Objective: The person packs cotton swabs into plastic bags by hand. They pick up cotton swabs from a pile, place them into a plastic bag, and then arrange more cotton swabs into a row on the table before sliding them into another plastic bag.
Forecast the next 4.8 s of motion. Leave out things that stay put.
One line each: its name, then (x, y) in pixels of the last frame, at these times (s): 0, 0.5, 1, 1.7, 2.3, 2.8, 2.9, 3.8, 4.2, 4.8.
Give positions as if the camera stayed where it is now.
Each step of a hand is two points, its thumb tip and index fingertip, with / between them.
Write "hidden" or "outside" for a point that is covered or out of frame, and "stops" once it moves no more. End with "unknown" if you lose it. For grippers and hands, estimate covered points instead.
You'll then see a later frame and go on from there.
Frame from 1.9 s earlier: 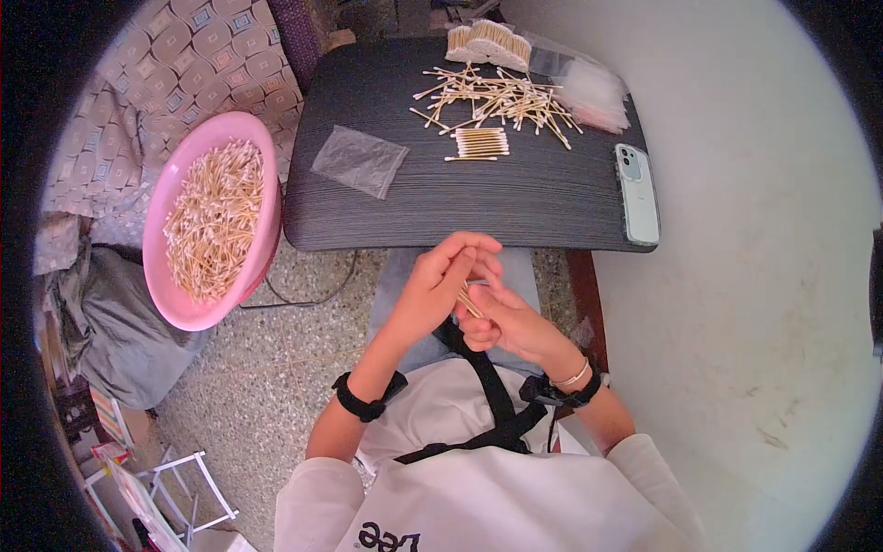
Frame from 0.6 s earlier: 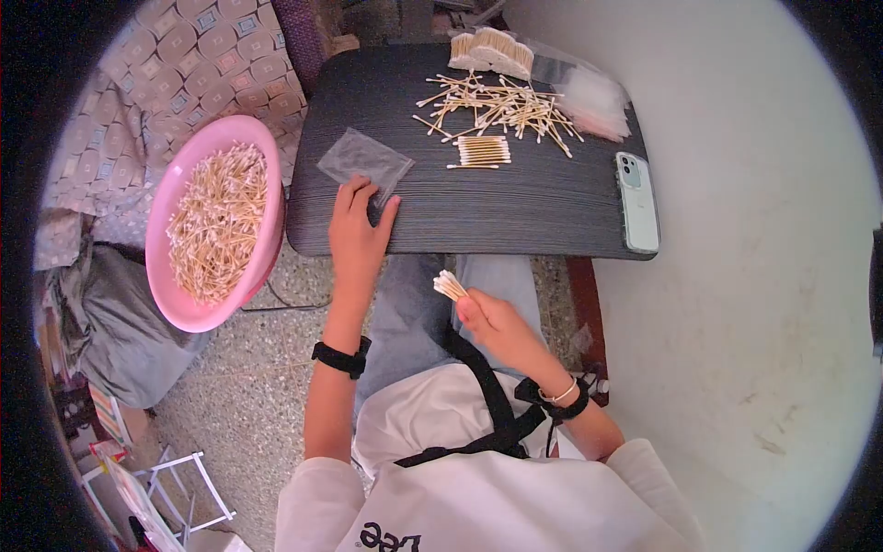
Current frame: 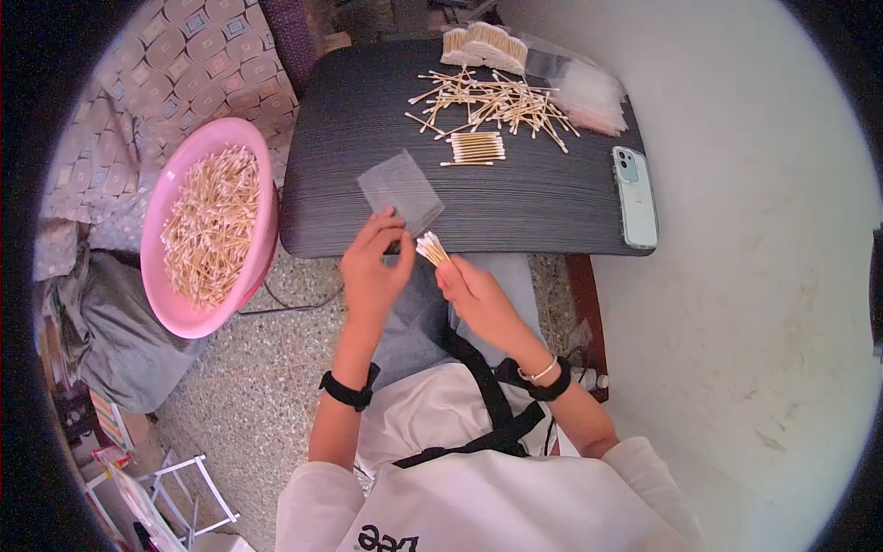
small bundle of cotton swabs: (436, 254) (437, 256) (435, 247) (432, 261) (434, 274) (421, 269) (421, 271) (439, 280) (432, 291) (433, 285)
clear plastic zip bag: (400, 192) (410, 197) (428, 206) (413, 224) (407, 249) (402, 258) (405, 252) (435, 255) (437, 267) (444, 263)
left hand: (404, 235)/(402, 231) (415, 249)/(410, 245) (429, 259)/(426, 255) (422, 265)/(408, 232) (433, 269)/(425, 256) (438, 262)/(422, 236) (439, 265)/(425, 239) (415, 260)/(413, 262) (420, 260)/(414, 255) (427, 251)/(421, 249)
right hand: (443, 265)/(443, 286) (439, 263)/(437, 286) (442, 256)/(428, 279) (438, 278)/(433, 282) (459, 263)/(450, 228) (476, 255)/(440, 237) (470, 262)/(436, 251) (465, 255)/(475, 251) (453, 283)/(450, 271) (454, 285)/(452, 260)

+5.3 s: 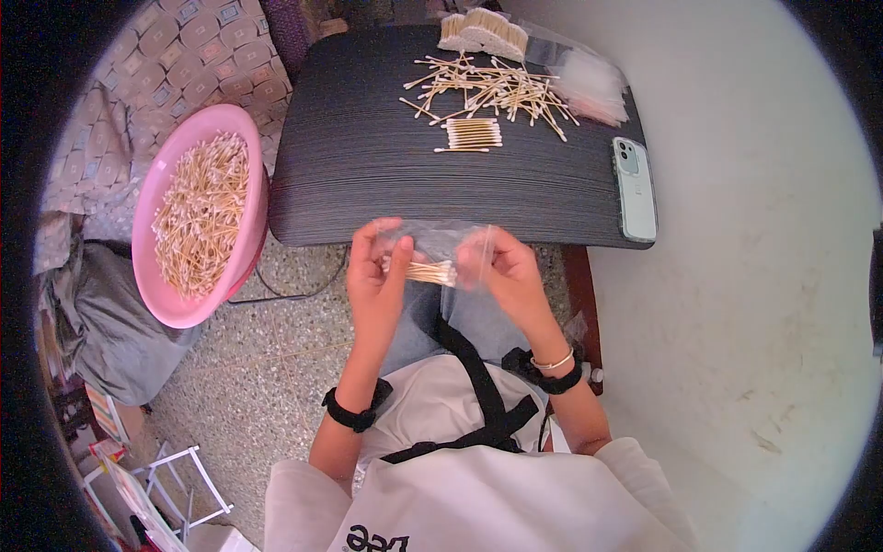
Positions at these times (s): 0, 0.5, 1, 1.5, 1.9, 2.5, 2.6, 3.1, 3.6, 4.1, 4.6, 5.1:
small bundle of cotton swabs: (422, 270) (367, 193) (368, 186) (357, 181) (350, 180) stops
clear plastic zip bag: (436, 253) (378, 175) (380, 167) (365, 163) stops
aligned set of cotton swabs: (473, 134) (473, 134) (473, 134) (473, 134) (473, 134) (471, 135) (471, 136) (474, 163) (476, 168) (475, 178) (474, 188) (473, 197)
left hand: (407, 243)/(396, 221) (353, 167)/(349, 156) (358, 165)/(340, 145) (345, 164)/(317, 131) (443, 166)/(454, 130) (464, 179)/(463, 141) (462, 180)/(463, 141) (466, 178)/(462, 140) (474, 185)/(468, 146) (466, 188)/(467, 154) (460, 204)/(467, 180) (459, 201)/(460, 193)
right hand: (463, 258)/(461, 244) outside unknown

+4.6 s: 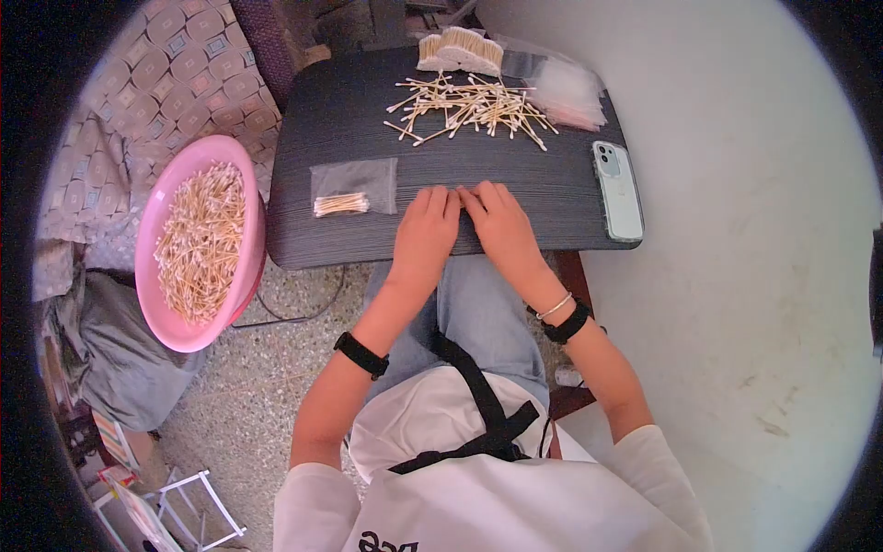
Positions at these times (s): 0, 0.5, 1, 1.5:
aligned set of cotton swabs: (459, 203) (459, 213) (462, 249) (452, 292)
left hand: (447, 220)/(452, 196) (446, 217)/(446, 210) (449, 258)/(450, 239) (446, 281)/(454, 274)
right hand: (472, 217)/(466, 195) (465, 216)/(466, 206) (469, 258)/(473, 247) (462, 291)/(447, 321)

